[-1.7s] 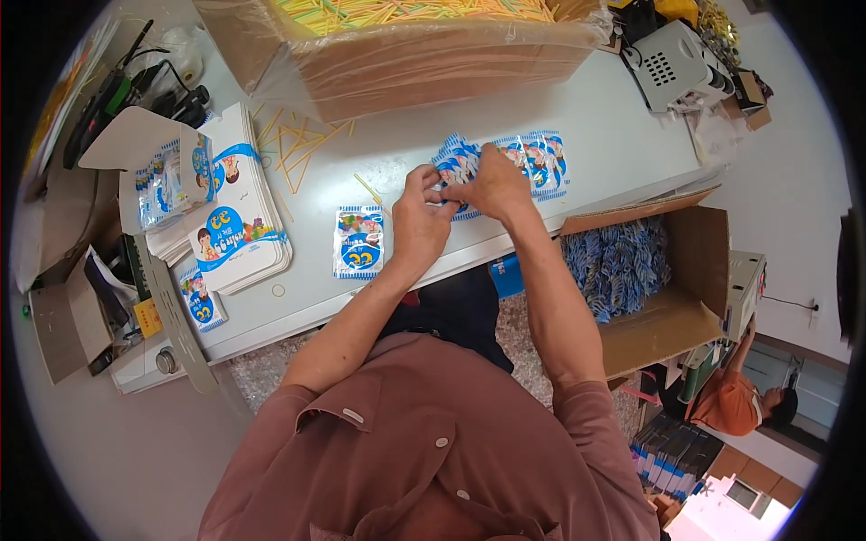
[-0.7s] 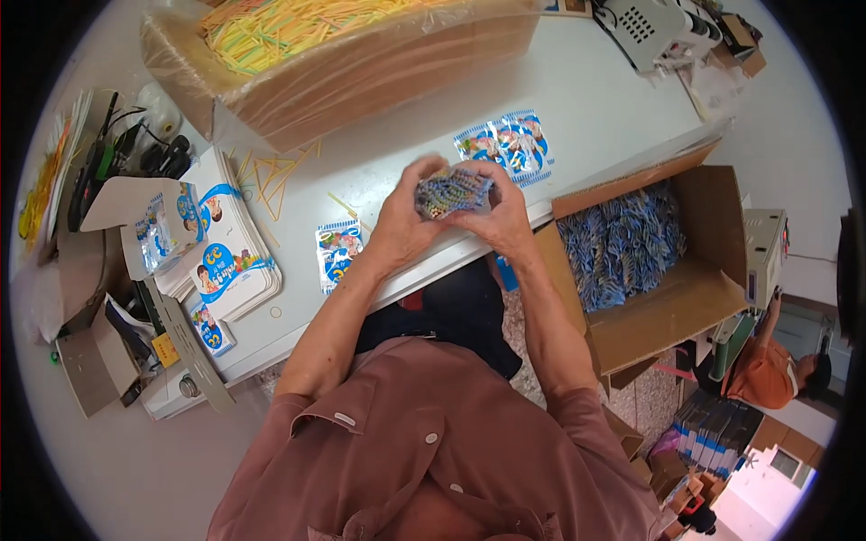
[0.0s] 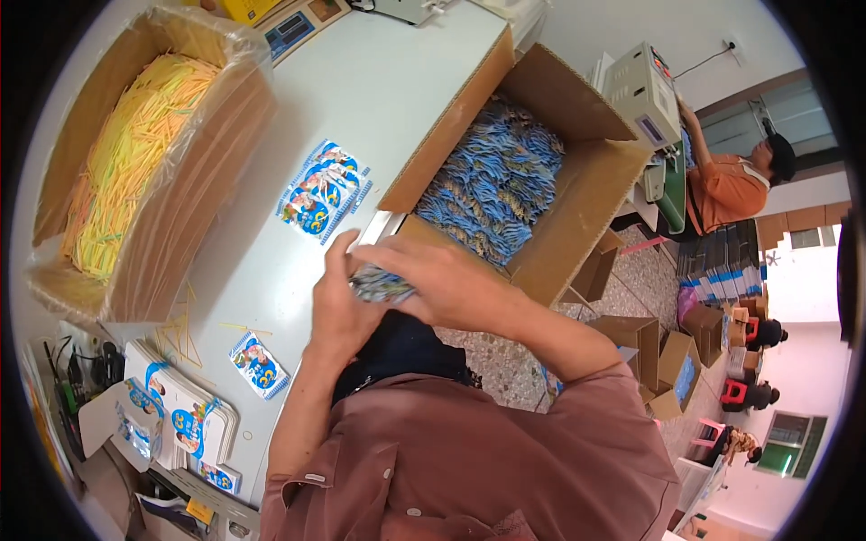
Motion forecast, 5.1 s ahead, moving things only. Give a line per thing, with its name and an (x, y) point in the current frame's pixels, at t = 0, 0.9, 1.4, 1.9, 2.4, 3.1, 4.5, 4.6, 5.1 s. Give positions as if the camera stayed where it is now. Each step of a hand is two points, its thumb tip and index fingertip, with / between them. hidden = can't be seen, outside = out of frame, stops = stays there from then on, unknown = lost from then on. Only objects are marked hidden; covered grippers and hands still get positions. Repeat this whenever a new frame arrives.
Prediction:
stack of blue candy packets: (323, 192) (323, 192) (323, 192) (329, 192) (313, 197) (308, 213) (457, 183) (505, 132) hidden
left hand: (391, 285)/(357, 233) (472, 259)/(465, 232) (456, 264)/(444, 239) (319, 222)/(306, 232) (328, 225)/(306, 220) (315, 242)/(281, 205) (447, 205)/(416, 143) (468, 206)/(448, 147) (446, 239)/(443, 208)
right hand: (392, 299)/(362, 252) (547, 176)/(543, 154) (560, 170)/(550, 154) (322, 195)/(361, 156) (321, 212)/(323, 188) (305, 244)/(297, 204) (467, 193)/(451, 161) (510, 149)/(505, 121) (531, 157)/(528, 140)

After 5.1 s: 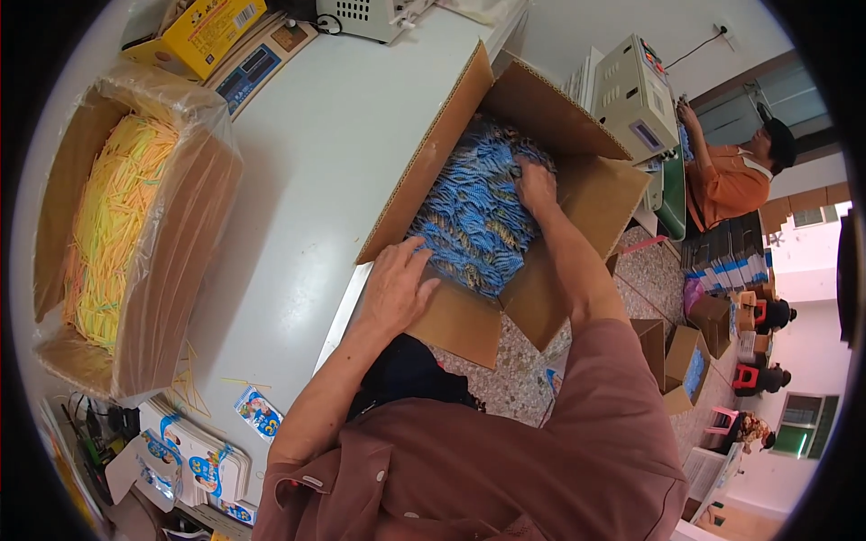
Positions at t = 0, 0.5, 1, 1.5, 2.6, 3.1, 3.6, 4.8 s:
blue and white candy packet: (258, 413) (258, 413) (258, 413) (258, 413) (258, 413) (271, 412) (246, 421) (218, 425)
single yellow-green candy stick: (234, 378) (234, 378) (234, 378) (234, 378) (98, 253) hidden hidden hidden
left hand: (433, 283)/(427, 252) (423, 297)/(417, 268) (261, 390)/(241, 380) (277, 408)/(253, 417) (275, 427)/(253, 434) (274, 426)/(267, 431) (252, 441)/(255, 442) (218, 431)/(223, 423)
right hand: (522, 176)/(518, 158) (517, 173)/(518, 160) (534, 149)/(529, 152) (282, 389)/(291, 375) (88, 282)/(93, 272) (113, 315)/(111, 306) (114, 309)/(108, 311) (227, 314)/(228, 313)

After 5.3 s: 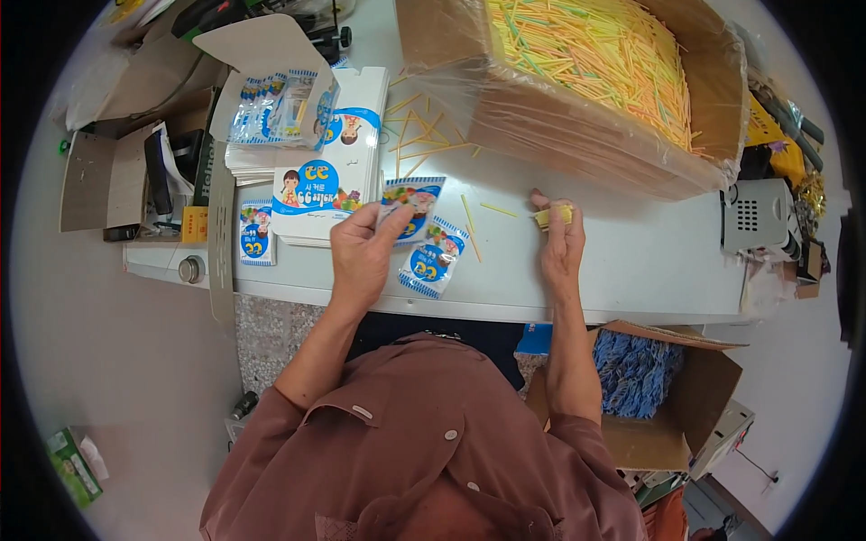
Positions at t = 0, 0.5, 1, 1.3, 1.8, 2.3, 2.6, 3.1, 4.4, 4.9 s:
blue and white candy packet: (410, 208) (416, 219) (411, 224) (424, 227) (434, 239) (457, 257) (461, 260) (455, 250) (617, 252) (617, 252)
blue and white candy packet: (433, 258) (433, 258) (433, 258) (433, 258) hidden hidden hidden hidden (436, 255) (436, 224)
bundle of yellow candy sticks: (553, 216) (544, 219) (532, 222) (545, 219) (544, 222) (534, 207) (511, 219) (482, 224) hidden hidden
left hand: (409, 213)/(414, 209) (409, 220)/(413, 216) (407, 219)/(415, 214) (420, 222)/(426, 218) (424, 229)/(431, 229) (451, 255)/(461, 263) (455, 257)/(465, 265) (464, 251)/(464, 235) (417, 254)/(406, 258) (411, 248)/(408, 241)
right hand: (556, 208)/(547, 204) (518, 207)/(520, 203) (533, 210)/(520, 217) (539, 205)/(532, 202) (545, 208)/(536, 206) (562, 194)/(545, 184) (535, 206)/(518, 199) (492, 221)/(474, 207) (627, 94)/(629, 84) (477, 6)/outside

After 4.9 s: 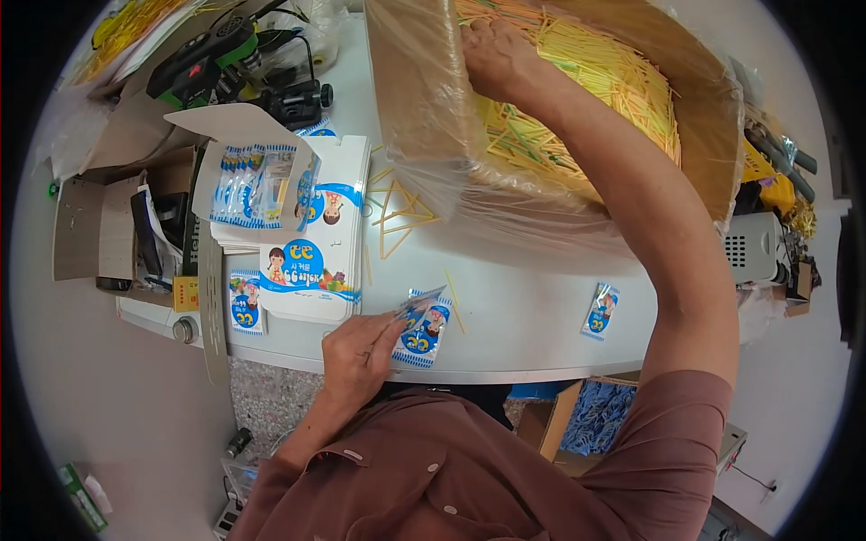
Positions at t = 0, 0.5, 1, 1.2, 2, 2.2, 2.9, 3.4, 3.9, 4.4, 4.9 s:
blue and white candy packet: (421, 306) (358, 276) (498, 313) (405, 252) (445, 313) (446, 322) (451, 339) (452, 341) (440, 329) (448, 321) (455, 322)
bundle of yellow candy sticks: hidden (569, 31) (467, 365) (532, 287) (528, 289) (526, 292) (505, 312) (499, 315) (467, 313) (463, 321) hidden
left hand: (397, 327)/(394, 319) (346, 298)/(354, 298) (479, 316)/(485, 320) (393, 267)/(406, 269) (435, 311)/(439, 314) (437, 319)/(443, 323) (449, 337)/(454, 339) (450, 338)/(459, 338) (447, 328)/(448, 309) (447, 325)/(448, 303) (449, 328)/(454, 306)
right hand: (465, 60)/(461, 48) (553, 61)/(544, 61) (475, 338)/(454, 336) (501, 295)/(496, 284) (538, 276)/(525, 270) (541, 279)/(525, 272) (519, 298)/(501, 295) (511, 307)/(493, 304) (482, 329)/(468, 304) (465, 336)/(463, 316) (464, 332)/(463, 311)

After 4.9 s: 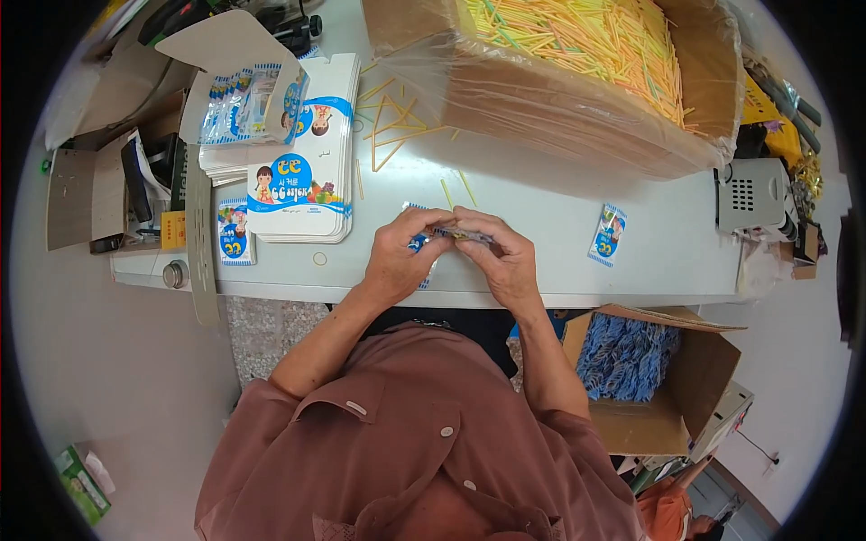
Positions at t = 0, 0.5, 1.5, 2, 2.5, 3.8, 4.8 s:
blue and white candy packet: (452, 237) (597, 229) stops
blue and white candy packet: (413, 248) (413, 248) (427, 181) (328, 136) (540, 190) (309, 218) (344, 214)
bundle of yellow candy sticks: hidden hidden hidden outside hidden (462, 186) (502, 213)
left hand: (446, 243)/(450, 218) (411, 252)/(385, 232) (398, 243)/(398, 236) (337, 198)/(342, 188) (478, 172)/(485, 174) (356, 202)/(363, 194) (371, 198)/(379, 191)
right hand: (462, 246)/(460, 222) (600, 218)/(600, 211) (453, 6)/(463, 4) outside (494, 210)/(480, 224) (466, 195)/(483, 189) (513, 190)/(494, 195)

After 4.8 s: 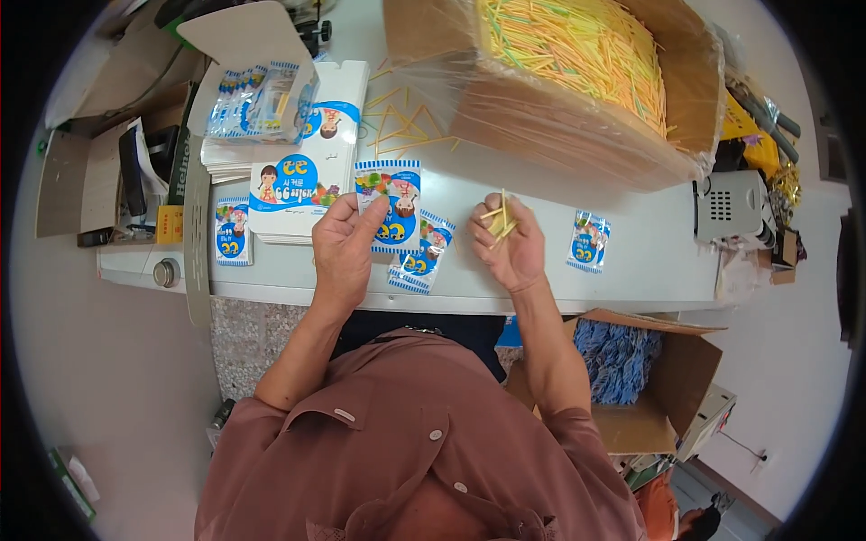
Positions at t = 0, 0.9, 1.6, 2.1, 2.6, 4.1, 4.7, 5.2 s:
blue and white candy packet: (387, 206) (411, 218) (443, 242) (443, 245) (442, 253) (442, 243) (463, 248) (583, 245)
bundle of yellow candy sticks: (499, 222) (504, 216) (529, 216) (509, 223) (518, 214) (455, 227) hidden hidden
left hand: (380, 202)/(386, 196) (400, 213)/(406, 205) (430, 241)/(436, 239) (441, 247)/(446, 246) (437, 251)/(436, 260) (445, 251)/(443, 228) (456, 263)/(455, 235) (416, 258)/(390, 245)
right hand: (510, 201)/(493, 206) (491, 206)/(486, 207) (547, 194)/(531, 194) (527, 196)/(508, 200) (540, 188)/(521, 192) (479, 246)/(467, 226) (482, 255)/(482, 240) (583, 247)/(599, 240)

